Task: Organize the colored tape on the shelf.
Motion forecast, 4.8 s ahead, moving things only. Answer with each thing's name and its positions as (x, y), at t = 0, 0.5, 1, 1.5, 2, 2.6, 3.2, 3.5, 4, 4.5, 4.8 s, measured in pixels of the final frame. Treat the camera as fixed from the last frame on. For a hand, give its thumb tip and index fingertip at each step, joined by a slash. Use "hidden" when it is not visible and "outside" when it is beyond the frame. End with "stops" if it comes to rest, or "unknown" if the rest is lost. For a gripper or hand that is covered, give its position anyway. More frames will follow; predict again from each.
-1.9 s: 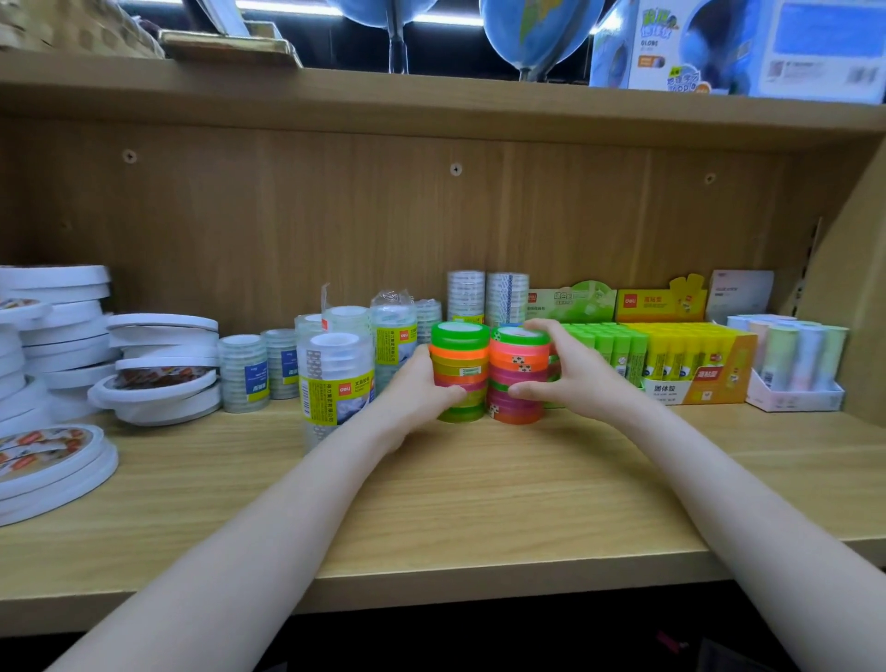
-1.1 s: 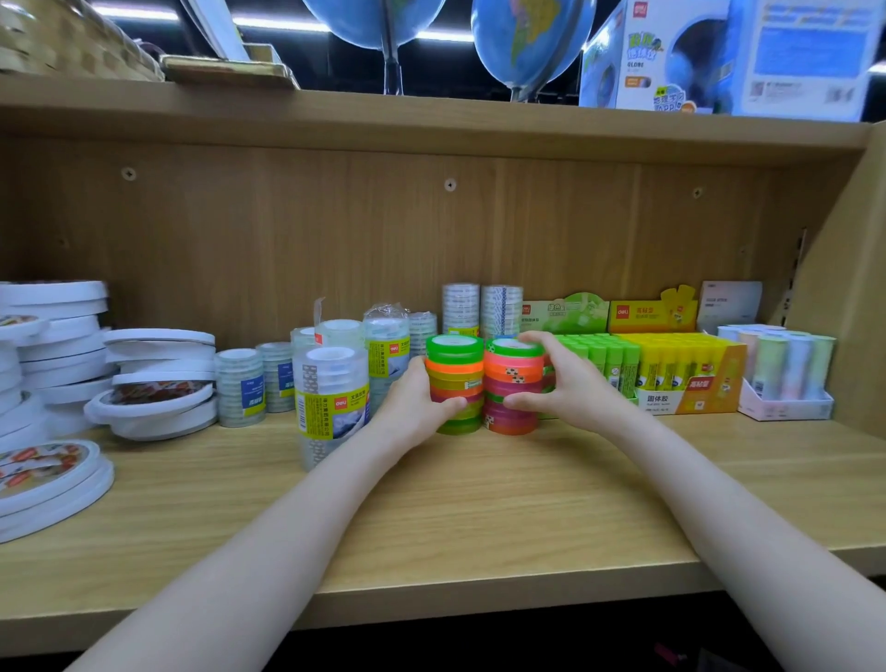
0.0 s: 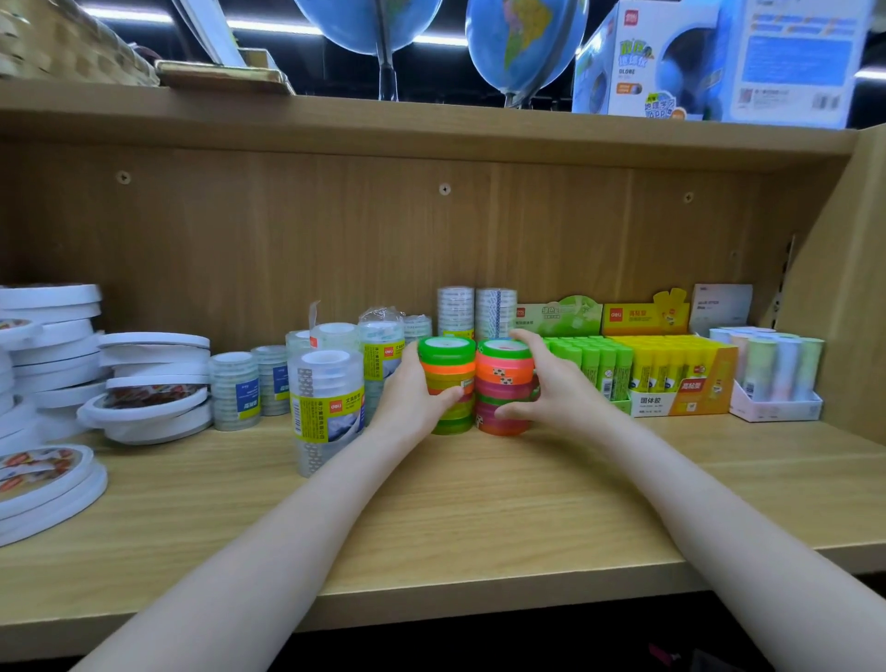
green and orange neon tape stack: (447, 385) (449, 385) (448, 385) (446, 383) (449, 383) (418, 390) stops
pink and orange neon tape stack: (504, 387) (505, 386) (504, 388) (502, 386) (504, 387) (483, 391) stops
wide clear tape pack with yellow label: (328, 413) (328, 413) (328, 413) (328, 413) (328, 413) (328, 413) (340, 407) (267, 414) (255, 408) (263, 406) (286, 401)
clear tape stack in torn wrapper: (335, 338) (335, 338) (335, 338) (335, 338) (335, 338) (335, 338) (335, 338) (326, 384) (305, 389) (343, 424) (409, 420)
tall clear tape pack with yellow label: (381, 356) (381, 356) (381, 356) (381, 356) (381, 356) (381, 356) (381, 356) (376, 376) (370, 384) (447, 412) (506, 404)
left hand: (461, 383)/(427, 336) (463, 378)/(425, 337) (447, 407)/(423, 380) (453, 400)/(425, 386) (460, 400)/(428, 367) (433, 434)/(426, 376) (354, 426)/(308, 372) (284, 430)/(248, 384) (273, 422)/(233, 388) (278, 421)/(241, 389) (303, 414)/(269, 373)
right hand: (494, 412)/(506, 326) (496, 411)/(508, 325) (504, 376)/(526, 330) (496, 373)/(523, 339) (505, 403)/(515, 331) (511, 392)/(521, 322) (371, 362)/(340, 309) (321, 366)/(316, 321) (306, 366)/(307, 326) (393, 391)/(376, 343) (444, 387)/(446, 336)

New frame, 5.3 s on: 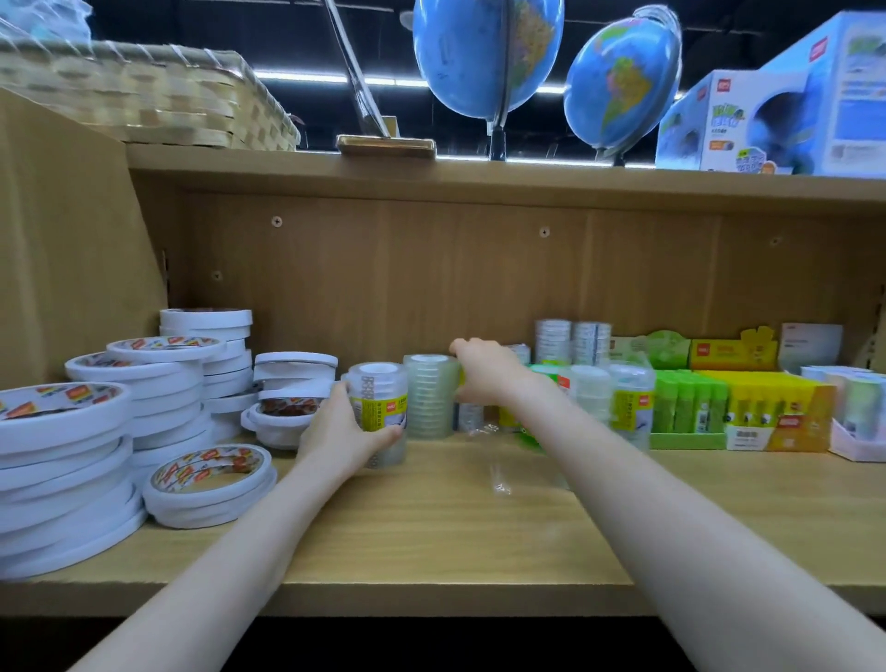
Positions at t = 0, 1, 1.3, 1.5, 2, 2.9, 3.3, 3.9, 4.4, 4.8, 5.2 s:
clear tape stack in torn wrapper: (590, 395) (590, 395) (600, 462) (605, 458) (607, 461) (679, 473) (504, 467) (460, 378) (457, 380) (475, 383) (489, 382)
wide unlabelled clear tape stack: (431, 396) (495, 424) (515, 422) stops
slim tape pack with yellow label: (471, 405) (485, 381) (485, 381) (485, 381) (485, 381) (485, 381) (485, 381) (485, 381) (483, 376) (493, 338) (466, 315)
left hand: (404, 425)/(362, 392) (402, 425)/(364, 383) (409, 430)/(370, 383) (403, 428)/(361, 381) (447, 407)/(416, 364) (604, 444)/(552, 412) (475, 446)/(431, 410) (443, 408)/(427, 379) (447, 412)/(426, 395) (459, 426)/(461, 394) (443, 412)/(453, 392)
right hand: (458, 388)/(455, 353) (495, 410)/(498, 370) (562, 402)/(548, 357) (575, 406)/(548, 362) (555, 372)/(525, 343) (578, 413)/(579, 368) (500, 362)/(487, 363) (501, 356)/(486, 353) (492, 360)/(488, 355) (491, 324)/(486, 319) (470, 291)/(466, 280)

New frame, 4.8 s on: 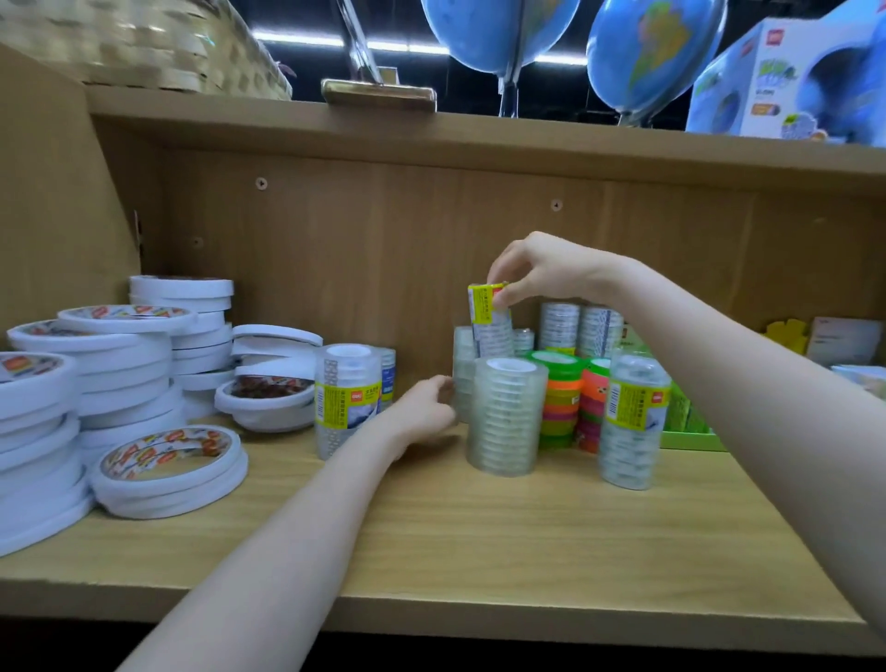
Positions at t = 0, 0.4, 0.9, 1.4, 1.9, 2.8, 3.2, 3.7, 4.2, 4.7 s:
wide clear tape pack with yellow label: (347, 402) (347, 402) (366, 380) (360, 382) (322, 385) (326, 412) (326, 412) (326, 412) (326, 412) (370, 404)
tall clear tape pack with yellow label: (634, 421) (634, 421) (634, 421) (634, 421) (522, 392) (456, 382) (437, 370) stops
slim tape pack with yellow label: (490, 321) (461, 295) (439, 377) (443, 387) (443, 387) (414, 380) (398, 374) stops
left hand: (451, 415)/(456, 381) (434, 400)/(446, 378) (375, 402)/(375, 362) (371, 399)/(370, 350) (344, 397)/(352, 350) (415, 368)/(411, 346) (394, 365)/(389, 349) (393, 344)/(395, 330) (376, 339)/(371, 336) (388, 404)/(414, 349)
right hand: (489, 306)/(485, 300) (468, 268)/(464, 257) (450, 360)/(445, 344) (587, 369)/(574, 348) (525, 372)/(493, 320) (452, 381)/(446, 322) (431, 373)/(435, 322) (447, 334)/(452, 315) (512, 417)/(486, 359) (518, 394)/(492, 350)

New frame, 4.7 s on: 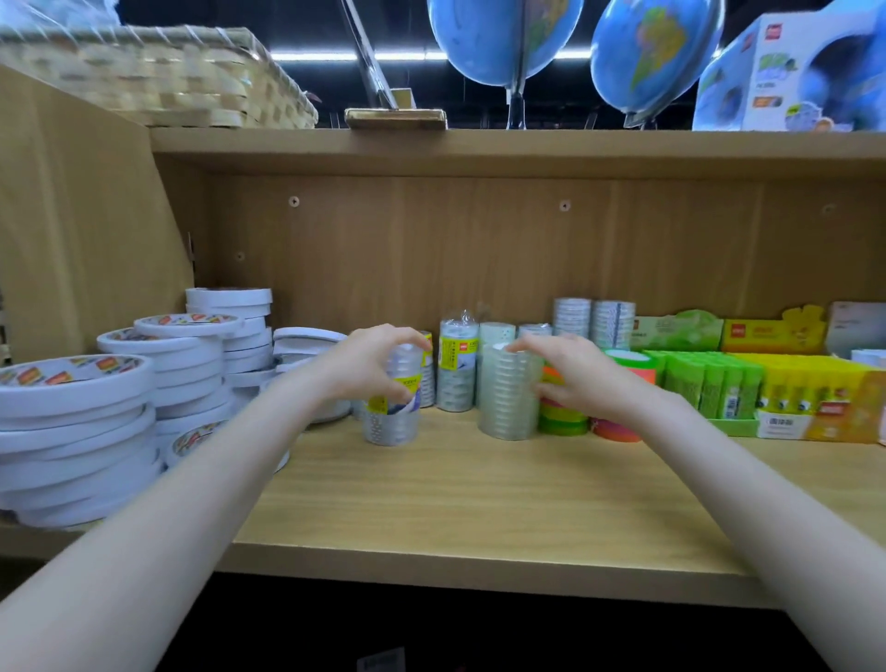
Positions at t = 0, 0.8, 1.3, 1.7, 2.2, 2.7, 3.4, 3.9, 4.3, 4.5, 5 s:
wide clear tape pack with yellow label: (393, 395) (453, 386) stops
short tape pack with blue label: hidden (373, 386) (371, 384) (366, 385) (366, 376) (358, 375) hidden hidden (354, 370) stops
left hand: (410, 394)/(432, 345) (372, 373)/(360, 340) (376, 374)/(359, 347) (366, 379)/(356, 351) (357, 370)/(362, 351) (365, 359)/(357, 342) (404, 378)/(409, 336) (412, 360)/(409, 329) (415, 375)/(432, 323) (387, 383)/(426, 322) (431, 345)/(424, 302)
right hand: (530, 384)/(505, 343) (435, 356)/(420, 320) (391, 361)/(382, 345) (393, 362)/(386, 355) (401, 361)/(400, 356) (399, 362)/(396, 358) (428, 383)/(419, 335) (453, 405)/(420, 331) (521, 385)/(498, 315) (537, 395)/(527, 337) (584, 396)/(589, 332)

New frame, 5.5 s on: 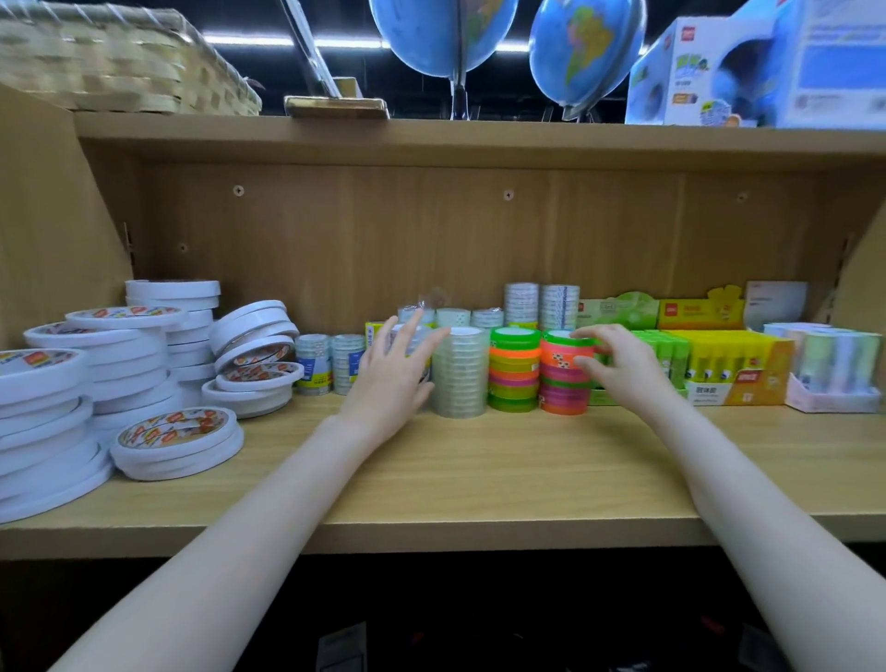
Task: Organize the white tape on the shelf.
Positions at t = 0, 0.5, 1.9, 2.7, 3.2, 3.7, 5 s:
white tape roll: (249, 326) (249, 326) (304, 435) (292, 426) stops
stack of white tape rolls: (253, 385) (253, 385) (253, 385) (253, 385) (253, 385) (241, 379) (320, 354)
left hand: (428, 378)/(443, 323) (373, 370)/(382, 335) (232, 435)/(198, 385) (232, 438)/(204, 388) (232, 439)/(199, 392) (216, 438)/(186, 403) (238, 399)/(238, 375)
right hand: (574, 355)/(570, 331) (529, 338)/(525, 322) (332, 436)/(355, 426) (267, 360)/(271, 360) (257, 367)/(275, 364) (251, 402)/(270, 380) (354, 383)/(366, 354)

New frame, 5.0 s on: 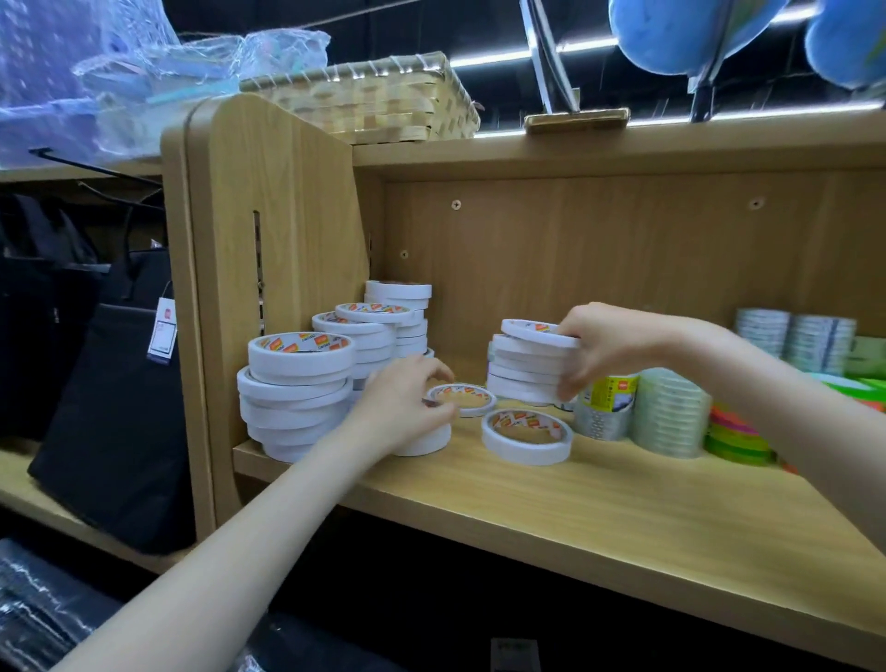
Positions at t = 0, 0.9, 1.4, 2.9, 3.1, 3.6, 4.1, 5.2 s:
white tape roll: (527, 436) (527, 436) hidden (469, 383) (474, 335) (433, 391) (446, 409) (440, 425)
stack of white tape rolls: (532, 364) (596, 443) (597, 452) stops
thin white tape roll: (461, 399) (526, 358) (612, 382) (623, 398) stops
pair of thin white tape rolls: (422, 436) (422, 436) (422, 436) (422, 436) (422, 436) (422, 436) (442, 443) (441, 448)
thick white tape roll: (302, 353) (302, 353) (302, 353) (302, 353) (302, 353) (302, 353) (302, 353) (309, 325)
left hand: (455, 395)/(453, 374) (527, 359)/(529, 357) (601, 414)/(608, 399) (400, 436)/(407, 427) (413, 429)/(418, 425) (315, 418)/(324, 366) (329, 431)/(307, 347) (300, 394)/(247, 334)
right hand: (563, 399)/(582, 372) (612, 478)/(614, 457) (633, 440)/(632, 358) (501, 381)/(478, 375) (510, 346)/(488, 333) (455, 390)/(441, 382) (460, 442)/(484, 434) (352, 347)/(338, 343)

